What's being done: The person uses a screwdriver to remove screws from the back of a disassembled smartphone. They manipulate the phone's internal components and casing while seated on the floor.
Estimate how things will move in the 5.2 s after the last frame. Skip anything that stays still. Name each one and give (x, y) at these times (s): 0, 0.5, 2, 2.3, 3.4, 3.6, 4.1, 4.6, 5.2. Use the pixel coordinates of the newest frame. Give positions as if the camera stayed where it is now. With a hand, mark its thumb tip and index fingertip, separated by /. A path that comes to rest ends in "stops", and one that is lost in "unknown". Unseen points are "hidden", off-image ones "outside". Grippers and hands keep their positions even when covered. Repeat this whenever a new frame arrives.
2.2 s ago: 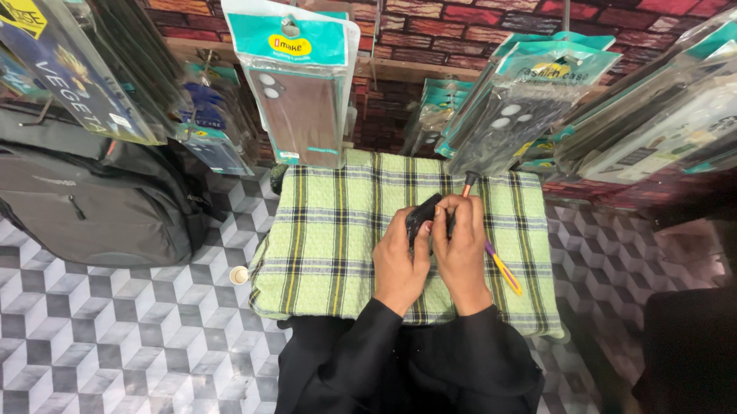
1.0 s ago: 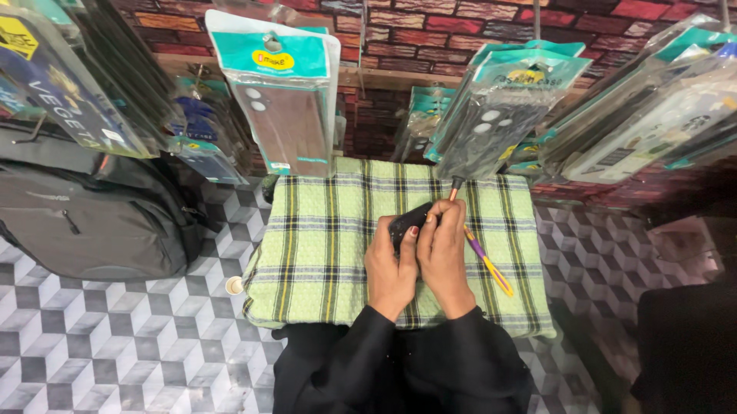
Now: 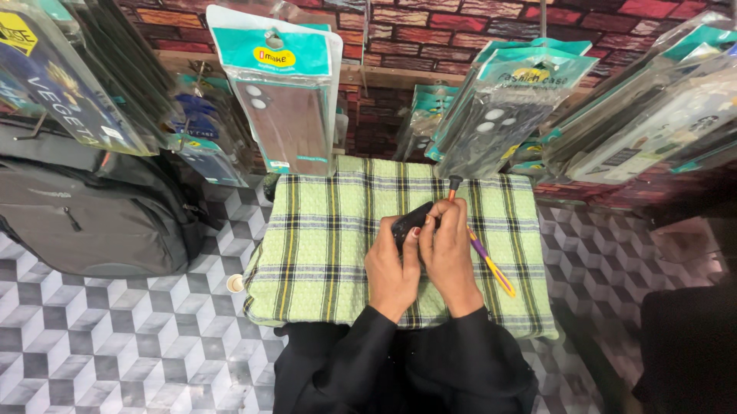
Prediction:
black disassembled smartphone: (411, 224) (413, 224) (391, 235) (388, 237) (404, 237) (408, 235) (406, 235) (405, 236) (412, 235)
black and orange precision screwdriver: (449, 202) (453, 203) (443, 205) (447, 212) (459, 214) (447, 208) (446, 217) (438, 214) (450, 213)
left hand: (413, 229)/(405, 222) (415, 230)/(408, 223) (382, 215)/(375, 213) (377, 213)/(372, 212) (379, 226)/(383, 207) (387, 228)/(390, 207) (385, 225)/(395, 206) (385, 218)/(391, 207) (402, 222)/(396, 206)
right hand: (427, 219)/(436, 212) (430, 218)/(437, 211) (433, 229)/(433, 223) (436, 234)/(437, 228) (437, 217)/(504, 185) (427, 217)/(484, 177) (425, 217)/(472, 205) (414, 220)/(466, 199) (438, 217)/(491, 207)

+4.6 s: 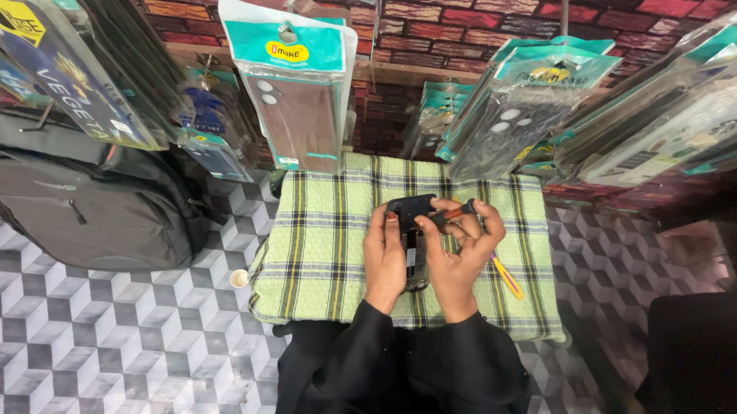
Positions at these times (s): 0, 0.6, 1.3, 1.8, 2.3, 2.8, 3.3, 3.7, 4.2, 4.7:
black and orange precision screwdriver: (447, 215) (458, 214) (452, 230) (450, 225) (443, 225) (444, 220) stops
left hand: (392, 217)/(398, 206) (409, 221)/(404, 205) (417, 232)/(407, 207) (413, 231)/(401, 206) (411, 230)/(398, 204) stops
right hand: (421, 220)/(475, 200) (446, 217)/(501, 209) (430, 227)/(483, 241) (431, 222)/(482, 231) (431, 227)/(480, 232) (427, 233)/(473, 234) (440, 226)/(481, 221) (430, 226)/(478, 225) (444, 222)/(483, 219) (431, 226)/(480, 226)

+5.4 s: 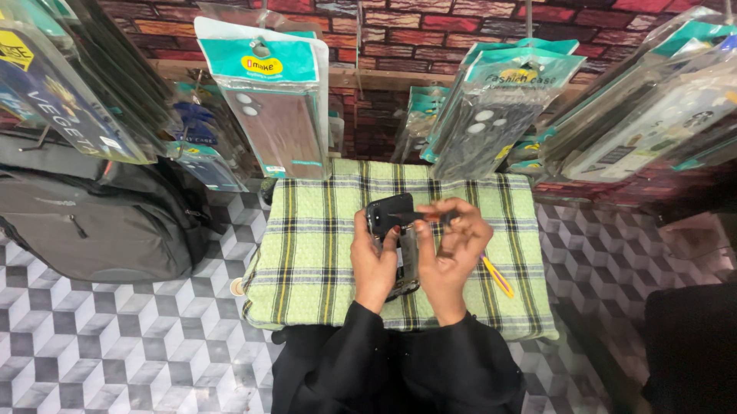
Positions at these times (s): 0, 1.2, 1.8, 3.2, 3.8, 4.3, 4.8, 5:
black and orange precision screwdriver: (423, 216) (438, 221) (432, 226) (429, 216) (431, 226) stops
right hand: (417, 223)/(453, 218) (424, 221)/(475, 223) (417, 225)/(465, 230) (423, 223)/(466, 220) (418, 228)/(464, 232) (427, 228)/(467, 227) (424, 227)/(469, 226) (427, 234)/(464, 231)

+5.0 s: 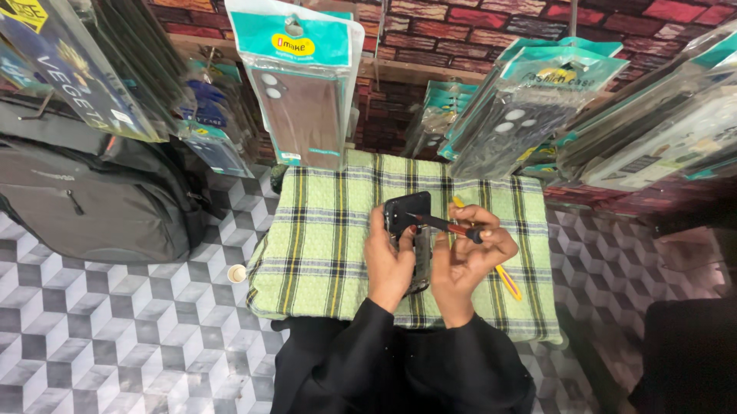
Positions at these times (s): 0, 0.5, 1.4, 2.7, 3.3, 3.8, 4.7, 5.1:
black disassembled smartphone: (416, 237) (415, 237) (417, 236) (421, 237) (424, 237) (424, 234) (428, 233) (432, 234)
black and orange precision screwdriver: (446, 225) (446, 219) (448, 219) (456, 215) (474, 219) (461, 220) (465, 221) (467, 221)
left hand: (409, 227)/(396, 204) (408, 227)/(395, 207) (410, 227)/(396, 205) (416, 226)/(399, 206) (419, 229)/(406, 206) (419, 229)/(407, 206) (424, 232)/(415, 208) (426, 233)/(416, 208)
right hand: (439, 233)/(480, 234) (438, 220)/(486, 219) (432, 227)/(485, 226) (452, 223)/(494, 221) (475, 224)/(525, 214) (429, 217)/(444, 198) (427, 221)/(453, 199) (429, 221)/(456, 208)

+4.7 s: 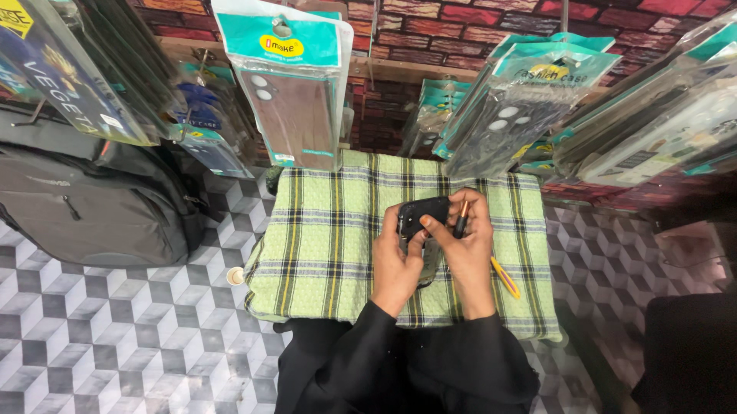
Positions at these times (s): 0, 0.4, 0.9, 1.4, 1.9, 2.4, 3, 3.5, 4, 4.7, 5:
black and orange precision screwdriver: (462, 220) (464, 220) (468, 219) (469, 220) (472, 218) (474, 209) (454, 217) (452, 223) (468, 221) (456, 222) (457, 221)
left hand: (421, 232)/(412, 208) (423, 233)/(413, 208) (424, 234)/(416, 210) (425, 235)/(415, 210) (427, 235)/(418, 210) (415, 223)/(411, 205) (411, 220)/(408, 203) (414, 219)/(411, 201) (420, 222)/(416, 202) (416, 220)/(411, 201) (414, 218)/(408, 199)
right hand: (423, 221)/(449, 198) (426, 221)/(452, 207) (432, 218)/(456, 214) (439, 210)/(458, 216) (441, 212)/(461, 219) (474, 215)/(531, 203) (445, 218)/(496, 219) (437, 222)/(490, 232) (444, 225)/(513, 228) (446, 229)/(500, 236) (450, 225)/(501, 230)

